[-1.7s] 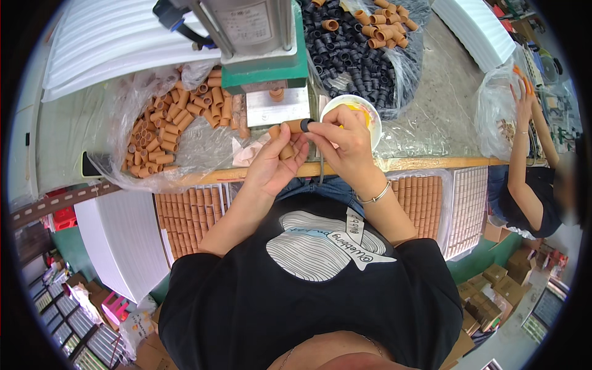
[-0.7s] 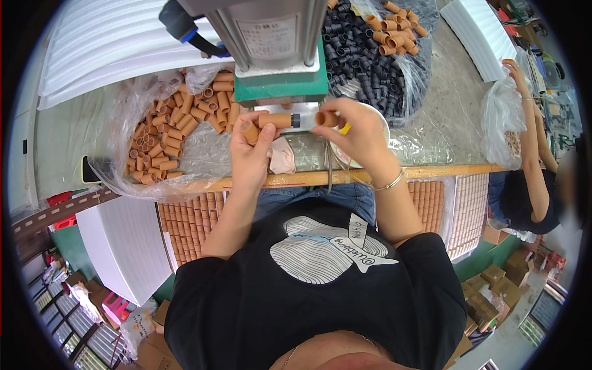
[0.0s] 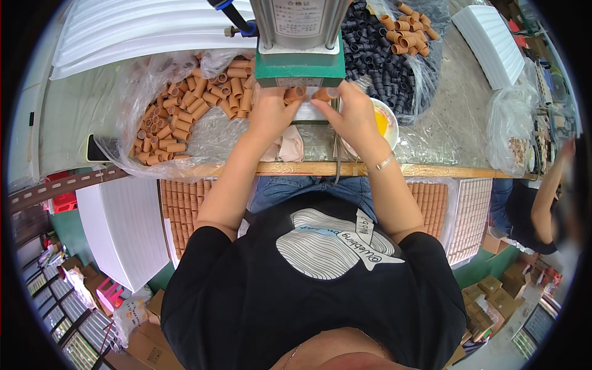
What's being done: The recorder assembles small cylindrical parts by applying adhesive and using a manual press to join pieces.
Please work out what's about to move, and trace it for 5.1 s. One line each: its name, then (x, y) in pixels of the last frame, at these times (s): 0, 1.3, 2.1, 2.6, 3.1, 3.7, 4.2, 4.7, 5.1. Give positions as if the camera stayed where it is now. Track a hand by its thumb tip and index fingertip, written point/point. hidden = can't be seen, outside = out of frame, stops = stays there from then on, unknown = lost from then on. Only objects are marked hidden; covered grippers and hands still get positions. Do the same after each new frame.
assembled brown cylinder: (293, 94) (216, 119) (242, 136) (299, 147) (298, 148) (264, 132) (293, 141) (284, 98) (245, 117)
long brown tube: hidden hidden (252, 126) (308, 135) (310, 134) (277, 125) (304, 132) (297, 94) (257, 108)
long brown tube: hidden hidden (270, 125) (312, 120) (302, 120) (289, 120) (284, 114) (278, 107) (274, 102)
black plastic connector: hidden (374, 91) (366, 113) (342, 128) (327, 123) (298, 116) hidden hidden hidden
short brown tube: hidden hidden hidden hidden hidden hidden (326, 123) (320, 91) hidden
left hand: (298, 99)/(290, 84) (222, 120)/(221, 109) (266, 130)/(254, 113) (300, 119)/(308, 115) (317, 132)/(309, 122) (292, 128)/(280, 116) (299, 136)/(303, 121) (294, 96)/(288, 84) (276, 117)/(262, 101)
right hand: (315, 107)/(326, 95) (374, 91)/(375, 90) (370, 120)/(372, 115) (350, 134)/(354, 128) (334, 134)/(334, 127) (318, 10)/(329, 8) (322, 135)/(323, 115) (314, 106)/(322, 87) (307, 104)/(314, 81)

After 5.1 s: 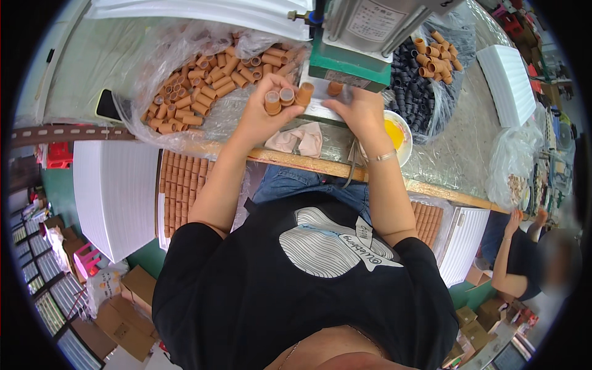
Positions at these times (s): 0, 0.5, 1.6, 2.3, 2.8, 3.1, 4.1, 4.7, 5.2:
assembled brown cylinder: (272, 103) (279, 156) (214, 256) hidden hidden hidden hidden hidden hidden
long brown tube: (286, 97) (290, 145) hidden hidden hidden hidden hidden hidden hidden
long brown tube: (303, 95) (307, 148) hidden hidden hidden hidden hidden hidden hidden
long brown tube: hidden hidden hidden hidden hidden hidden (318, 113) (345, 120) (324, 114)
black plastic connector: hidden hidden hidden hidden hidden hidden (385, 127) (366, 118) (337, 116)
left hand: (302, 110)/(292, 91) (299, 157)/(289, 140) (217, 260)/(209, 257) (202, 261)/(198, 263) (205, 107)/(201, 95) (238, 84)/(242, 71) (297, 108)/(315, 108) (334, 118)/(347, 118) (313, 112)/(324, 108)
right hand: (332, 104)/(343, 84) (308, 147)/(315, 141) (279, 185)/(281, 174) (377, 128)/(379, 123) (395, 94)/(406, 96) (407, 92)/(414, 90) (386, 133)/(390, 131) (370, 126)/(376, 123) (439, 75)/(442, 64)

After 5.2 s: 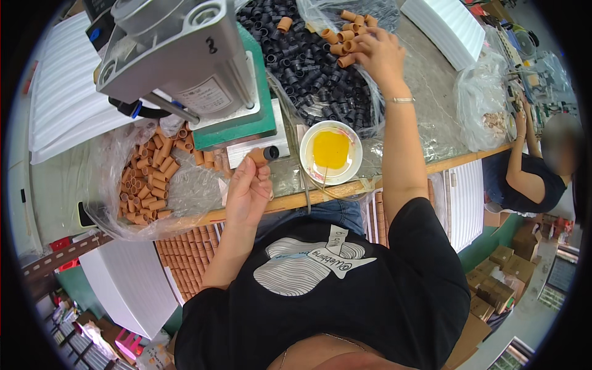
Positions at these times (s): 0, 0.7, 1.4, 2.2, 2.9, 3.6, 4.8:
long brown tube: (258, 156) (271, 155) (262, 177) (172, 166) (254, 172) (242, 173) (242, 135)
short brown tube: (347, 60) (283, 154) (257, 175) hidden hidden hidden hidden
long brown tube: hidden hidden hidden hidden (276, 159) (262, 158) hidden
black plastic connector: hidden hidden hidden (345, 92) (320, 138) (266, 148) hidden
short brown tube: hidden hidden hidden (346, 63) (346, 63) (347, 62) (264, 128)
left hand: (246, 160)/(256, 151) (268, 157)/(255, 139) (260, 185)/(252, 158) (176, 170)/(169, 161) (278, 169)/(273, 154) (264, 165)/(260, 150) (250, 134)/(239, 126)
right hand: (363, 55)/(360, 42) (287, 160)/(282, 142) (278, 170)/(278, 139) (342, 90)/(346, 87) (325, 145)/(329, 142) (353, 67)/(351, 57) (267, 133)/(269, 114)

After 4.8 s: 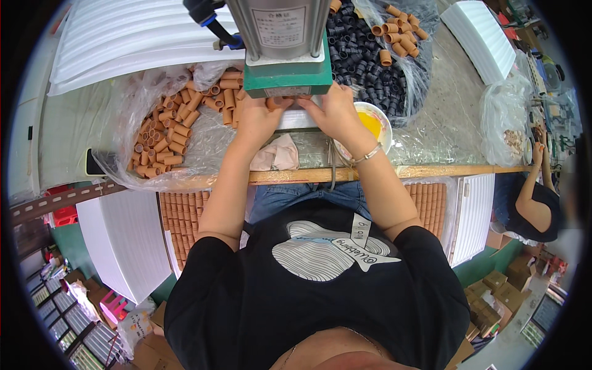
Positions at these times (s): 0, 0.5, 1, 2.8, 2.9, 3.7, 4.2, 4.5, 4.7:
long brown tube: (275, 103) (264, 151) hidden (297, 146) (296, 145) (281, 138) (289, 145) (292, 148) (291, 151)
long brown tube: hidden (290, 148) (265, 134) (305, 136) (305, 135) (294, 133) (302, 141) stops
long brown tube: hidden hidden hidden (321, 132) (319, 132) (305, 123) (316, 133) hidden hidden
black plastic connector: hidden hidden hidden (334, 124) (331, 125) (313, 118) (323, 127) hidden hidden
short brown tube: hidden hidden hidden (404, 51) (404, 51) (382, 55) (338, 118) (322, 134) (319, 134)
left hand: (283, 104)/(274, 93) (288, 158)/(272, 149) (267, 140)/(259, 128) (318, 141)/(308, 129) (318, 141)/(309, 128) (301, 136)/(294, 125) (314, 145)/(305, 131) (301, 143)/(300, 131) (300, 142)/(299, 132)
right hand: (303, 104)/(308, 85) (307, 136)/(310, 109) (312, 140)/(315, 134) (340, 133)/(344, 130) (336, 134)/(341, 130) (379, 63)/(389, 62) (332, 134)/(337, 112) (325, 144)/(322, 125) (328, 144)/(320, 128)

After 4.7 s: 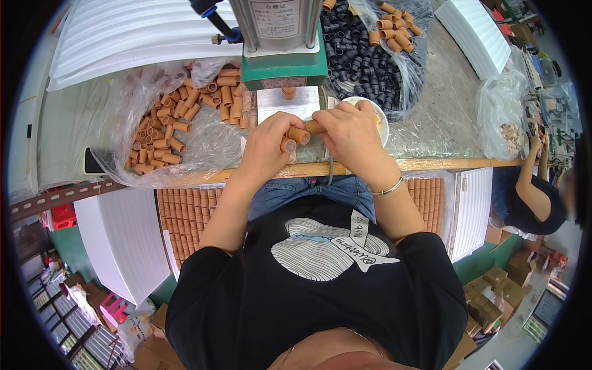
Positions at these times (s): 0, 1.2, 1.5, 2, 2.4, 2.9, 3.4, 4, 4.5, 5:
long brown tube: (289, 145) (241, 135) hidden hidden hidden hidden hidden hidden hidden hidden
long brown tube: (299, 135) (252, 123) (258, 152) hidden hidden hidden hidden hidden hidden hidden
long brown tube: hidden (267, 115) (270, 146) (203, 269) (214, 279) (211, 274) (199, 275) (198, 274) (199, 274) hidden
left hand: (297, 136)/(296, 127) (267, 129)/(252, 116) (271, 161)/(258, 146) (207, 267)/(203, 269) (220, 286)/(210, 284) (220, 279)/(212, 278) (207, 272)/(197, 275) (212, 276)/(204, 276) (201, 278)/(193, 276) (204, 278)/(200, 279)
right hand: (325, 138)/(317, 122) (298, 120)/(304, 91) (276, 155)/(273, 141) (265, 175)/(262, 164) (265, 175)/(262, 166) (270, 176)/(266, 165) (274, 175)/(270, 165) (281, 174)/(278, 164) (281, 178)/(277, 167) (289, 172)/(285, 160)

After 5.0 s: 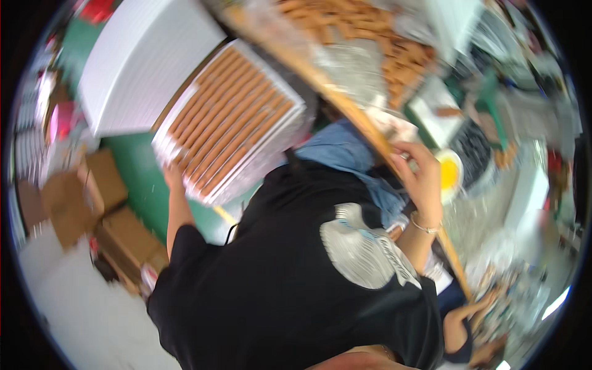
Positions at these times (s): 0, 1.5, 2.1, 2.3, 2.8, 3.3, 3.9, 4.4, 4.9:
long brown tube: hidden (349, 25) (415, 116) (420, 122) (432, 141) (427, 133) (420, 110) (427, 125) (435, 105)
black plastic connector: hidden hidden (475, 151) (470, 160) (453, 162) (453, 142) (427, 115) (437, 138) hidden
short brown tube: hidden (503, 99) (503, 99) (503, 99) (503, 99) (503, 99) (496, 92) (451, 149) (450, 123)
left hand: (174, 160)/(168, 158) (350, 26)/(354, 20) (411, 103)/(419, 116) (414, 108)/(422, 120) (429, 131)/(433, 137) (426, 127)/(428, 128) (420, 103)/(422, 103) (425, 125)/(427, 116) (425, 110)/(435, 94)
right hand: (394, 158)/(400, 147) (477, 167)/(487, 162) (480, 156)/(485, 146) (471, 162)/(472, 158) (450, 169)/(455, 168) (452, 152)/(457, 150) (493, 97)/(499, 91) (439, 155)/(450, 144) (438, 127)/(448, 124)

